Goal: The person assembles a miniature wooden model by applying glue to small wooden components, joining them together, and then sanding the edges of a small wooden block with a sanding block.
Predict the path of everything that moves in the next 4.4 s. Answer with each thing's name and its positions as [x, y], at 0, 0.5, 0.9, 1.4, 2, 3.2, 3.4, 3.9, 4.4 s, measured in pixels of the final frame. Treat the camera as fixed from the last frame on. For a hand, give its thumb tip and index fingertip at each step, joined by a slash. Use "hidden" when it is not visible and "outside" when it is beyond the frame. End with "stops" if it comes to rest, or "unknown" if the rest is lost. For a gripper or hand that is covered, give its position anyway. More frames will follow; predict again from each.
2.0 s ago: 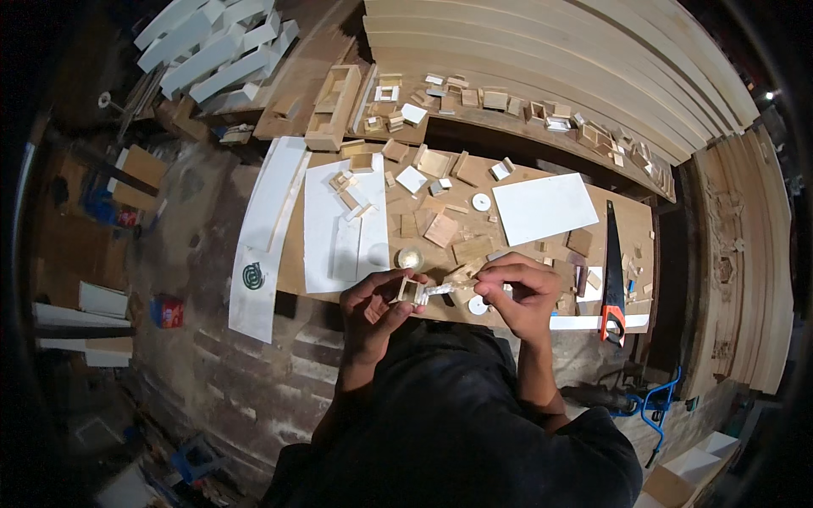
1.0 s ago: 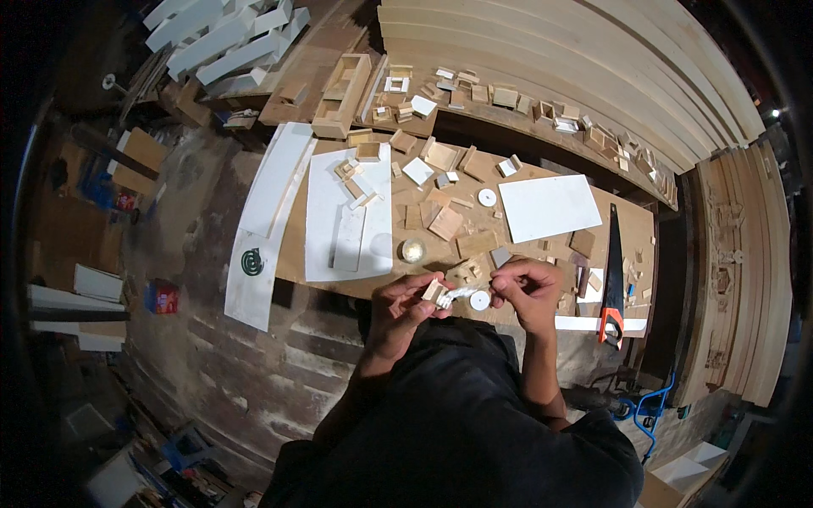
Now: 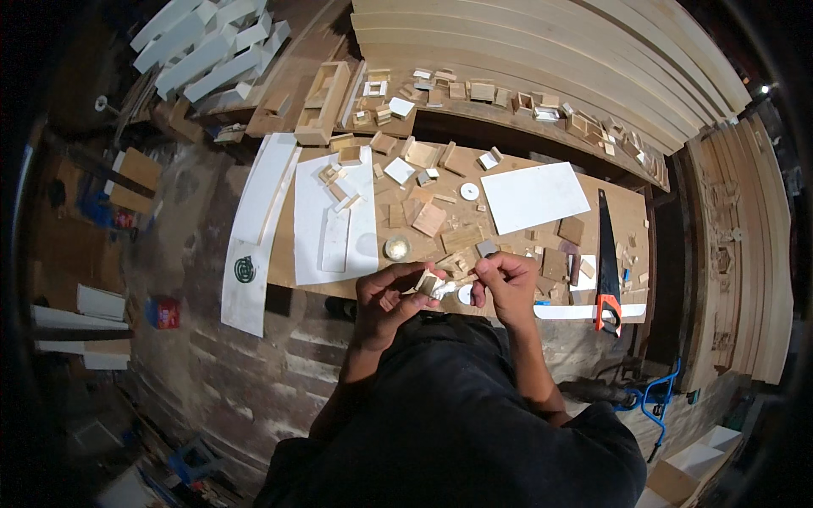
small wooden box with white panel: [431, 284] [423, 272] [413, 272] [410, 275] [417, 283] [429, 303] [432, 302] [436, 295] [426, 282]
glue applicator stick with white tip: [459, 283] [450, 286] [439, 285] [438, 277] [440, 286] [456, 303] [461, 298] [461, 288] [455, 287]
left hand: [423, 294]/[427, 263] [415, 279]/[416, 252] [408, 280]/[409, 255] [404, 283]/[408, 256] [410, 291]/[410, 264] [419, 310]/[428, 282] [423, 310]/[432, 282] [427, 301]/[432, 274] [417, 289]/[423, 263]
right hand: [478, 259]/[477, 277] [467, 260]/[464, 281] [456, 265]/[456, 289] [458, 262]/[454, 282] [457, 273]/[454, 288] [469, 295]/[469, 291] [476, 285]/[477, 284] [475, 277]/[474, 277] [471, 277]/[473, 279]

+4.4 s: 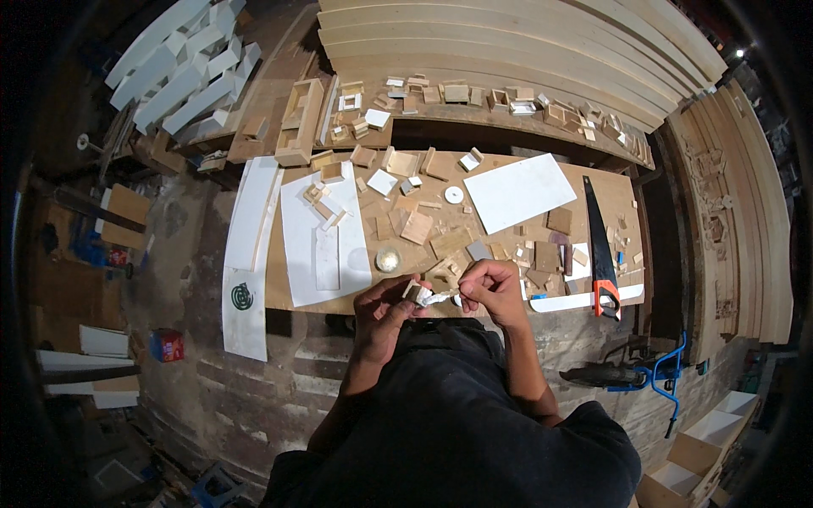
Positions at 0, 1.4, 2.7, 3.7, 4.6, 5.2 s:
small wooden box with white panel: [418, 293] [423, 262] [395, 265] [321, 265] [329, 279] [371, 277]
glue applicator stick with white tip: [447, 295] [458, 254] [425, 257] [391, 255] [390, 262] hidden
left hand: [410, 301]/[413, 275] [415, 268]/[422, 244] [384, 272]/[393, 250] [313, 272]/[315, 255] [325, 285]/[322, 276] [369, 274]/[362, 269]
right hand: [462, 283]/[464, 285] [470, 254]/[470, 244] [437, 257]/[436, 253] [398, 255]/[402, 254] [396, 265]/[404, 254] [379, 297]/[378, 259]

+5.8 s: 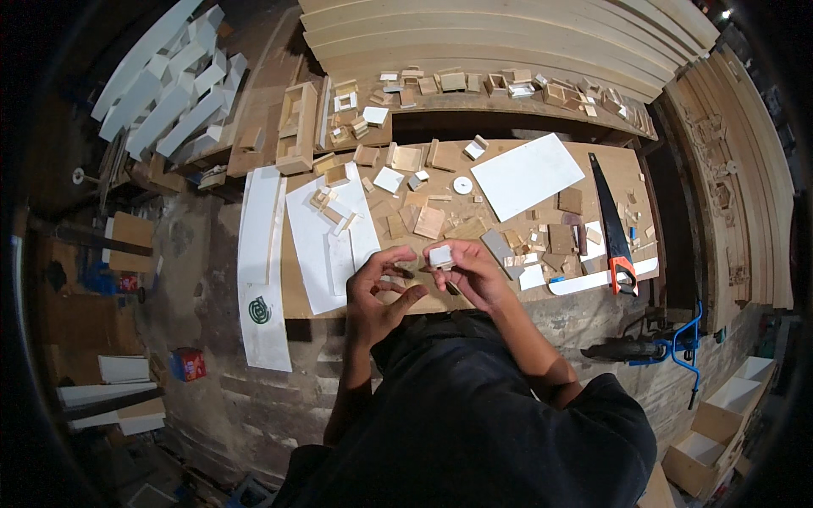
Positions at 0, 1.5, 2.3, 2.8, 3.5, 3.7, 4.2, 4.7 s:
small wooden box with white panel: [440, 257] [509, 231] [494, 226] [493, 225] [490, 234] [487, 237] [489, 241] [491, 244]
glue applicator stick with white tip: hidden [393, 264] [406, 250] [418, 238] [450, 252] stops
left hand: [427, 286]/[407, 251] [401, 266]/[390, 251] [411, 258]/[411, 254] [387, 238]/[387, 230] [411, 256]/[405, 240] [413, 257]/[406, 243] stops
right hand: [454, 252]/[427, 251] [528, 228]/[503, 231] [510, 222]/[498, 232] [511, 221]/[483, 223] [516, 228]/[469, 227] [514, 233]/[467, 231] [511, 243]/[473, 234] [506, 249]/[479, 233]

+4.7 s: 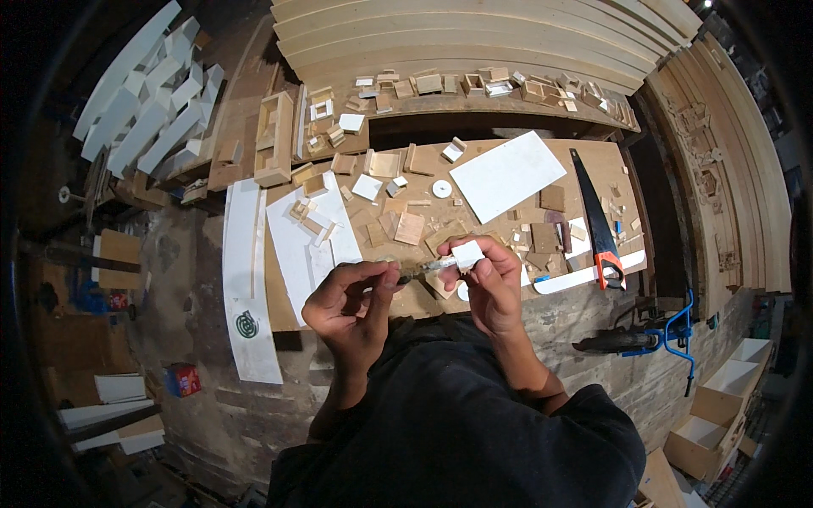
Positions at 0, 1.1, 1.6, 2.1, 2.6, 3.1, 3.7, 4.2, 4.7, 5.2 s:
small wooden box with white panel: [466, 255] [470, 256] [465, 260] [459, 263] [466, 258] [455, 275] [451, 284] [446, 279] [450, 273] [457, 270]
glue applicator stick with white tip: [426, 267] [429, 271] [427, 273] [434, 277] [432, 277] [441, 290] [438, 298] [434, 294] [433, 291] [416, 277]
left hand: [391, 271]/[381, 263] [393, 272]/[386, 263] [388, 272]/[380, 264] [396, 273]/[391, 269] [397, 276]/[393, 268] [411, 276]/[404, 260] [410, 278]/[402, 260] [405, 274]/[401, 259] [405, 270]/[399, 254] [383, 261]/[378, 249]
right hand: [481, 261]/[454, 245] [493, 240]/[443, 254] [487, 243]/[431, 257] [484, 247]/[437, 258] [490, 244]/[444, 252] [481, 265]/[440, 272] [475, 276]/[437, 282] [469, 270]/[434, 277] [470, 268]/[437, 271] [480, 259]/[441, 264]

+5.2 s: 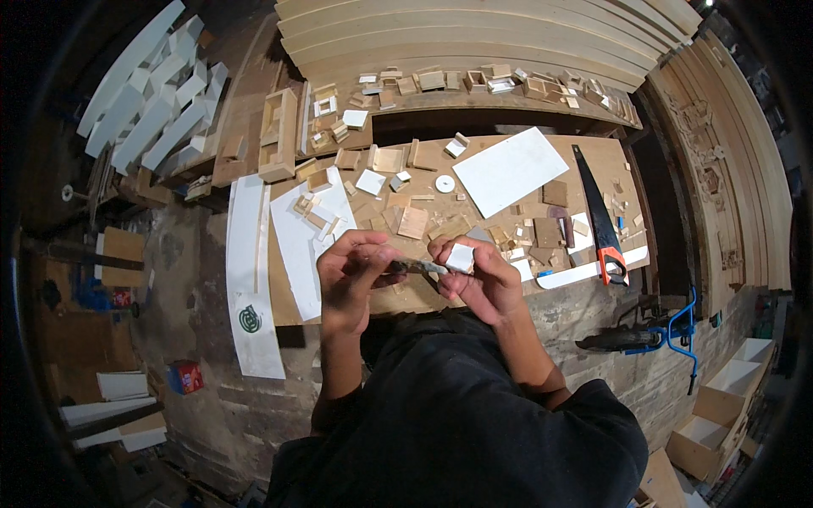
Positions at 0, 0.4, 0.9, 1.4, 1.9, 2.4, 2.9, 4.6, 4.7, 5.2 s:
small wooden box with white panel: [460, 258] [457, 241] [460, 242] [454, 240] [462, 232] [476, 218] [455, 222] [449, 239] stops
glue applicator stick with white tip: [419, 265] [426, 260] [428, 256] [437, 256] [396, 249] [384, 260] [380, 264] hidden hidden hidden
small flat wooden panel: hidden hidden hidden hidden hidden [399, 286] [399, 286] [403, 292] [409, 289] [431, 250]
left hand: [386, 249]/[381, 238] [387, 256]/[378, 249] [389, 254]/[380, 253] [402, 255]/[393, 252] [366, 250]/[360, 250] [370, 254]/[366, 252] [380, 263]/[368, 258] [407, 300]/[403, 285] [410, 299]/[404, 284] [437, 267]/[423, 240]
right hand: [483, 246]/[444, 252] [479, 227]/[437, 239] [479, 227]/[440, 239] [474, 224]/[434, 236] [485, 221]/[445, 228] [489, 222]/[466, 211] [467, 224]/[451, 217] [457, 239]/[446, 234] stops

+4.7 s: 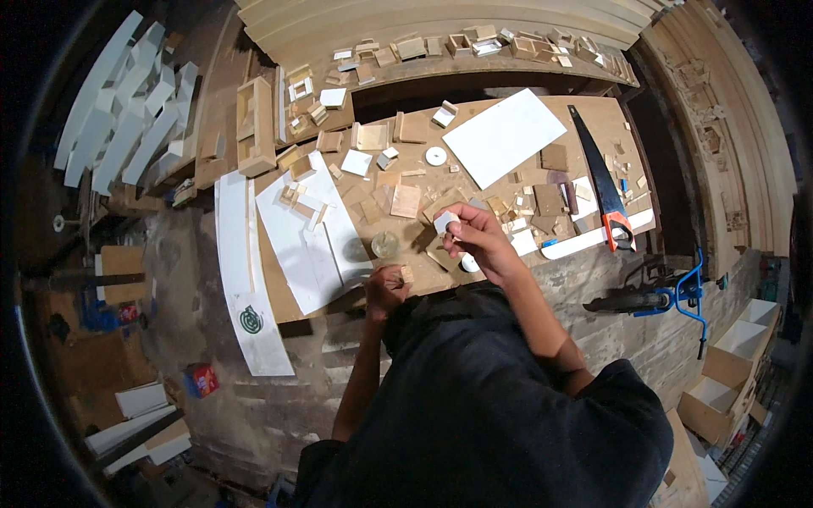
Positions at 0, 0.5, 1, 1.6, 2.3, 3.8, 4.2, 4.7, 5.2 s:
small wooden box with white panel: [446, 224] [444, 229] [449, 234] [447, 231] [451, 238] stops
small flat wooden panel: [406, 274] [422, 245] [425, 239] [431, 235] [442, 243] stops
left hand: [410, 282]/[402, 267] [432, 256]/[414, 229] [440, 258]/[414, 227] [446, 249]/[421, 219] [447, 258]/[431, 213] [445, 258]/[432, 212] [439, 259]/[431, 226] stops
right hand: [451, 224]/[440, 219] [449, 230]/[435, 220] [455, 240]/[441, 222] [451, 239]/[440, 220] [455, 239]/[449, 231] [459, 249]/[456, 235] stops

